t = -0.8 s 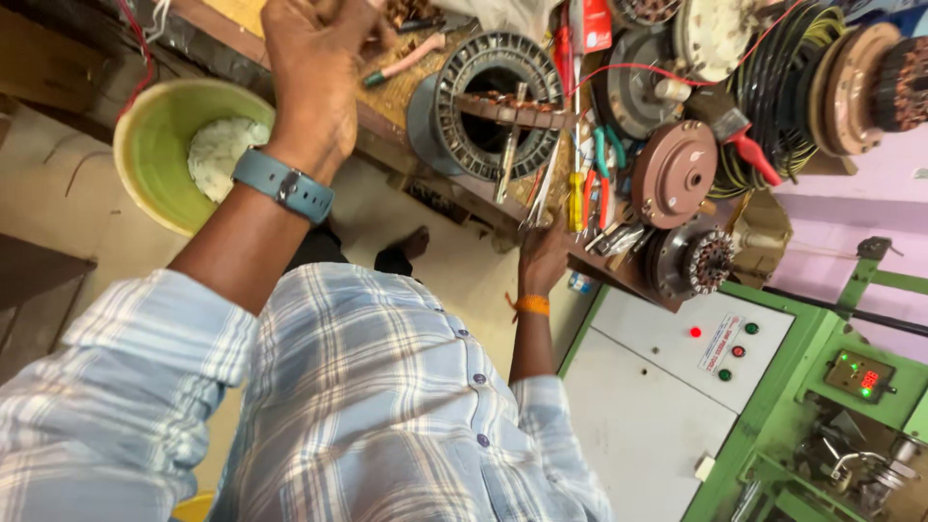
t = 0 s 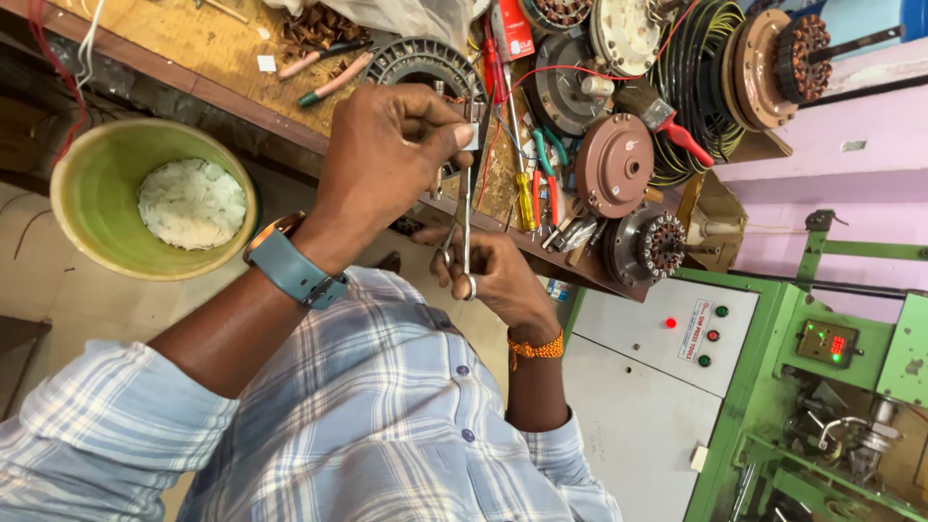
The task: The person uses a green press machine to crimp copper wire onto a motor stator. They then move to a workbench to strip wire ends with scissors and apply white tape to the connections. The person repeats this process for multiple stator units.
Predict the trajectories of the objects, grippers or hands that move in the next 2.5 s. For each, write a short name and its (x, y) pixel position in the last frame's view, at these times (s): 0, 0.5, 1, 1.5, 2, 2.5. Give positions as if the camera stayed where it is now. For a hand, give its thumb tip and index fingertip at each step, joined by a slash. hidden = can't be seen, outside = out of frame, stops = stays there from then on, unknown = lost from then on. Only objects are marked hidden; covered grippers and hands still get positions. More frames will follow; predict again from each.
metal scissors: (467, 200) (466, 198) (507, 182) (489, 188) (489, 183) (516, 181)
small white insulation piece: (470, 136) (461, 135) (473, 101) (490, 129) (493, 129) (461, 107)
left hand: (464, 131)/(466, 134) (457, 126)/(457, 135) (474, 107)/(465, 103) (488, 114)/(487, 116) (489, 111)/(485, 113) (452, 110)/(452, 95)
right hand: (442, 293)/(420, 243) (444, 295)/(427, 248) (478, 275)/(456, 236) (469, 289)/(436, 239) (449, 275)/(437, 233) (489, 199)/(498, 179)

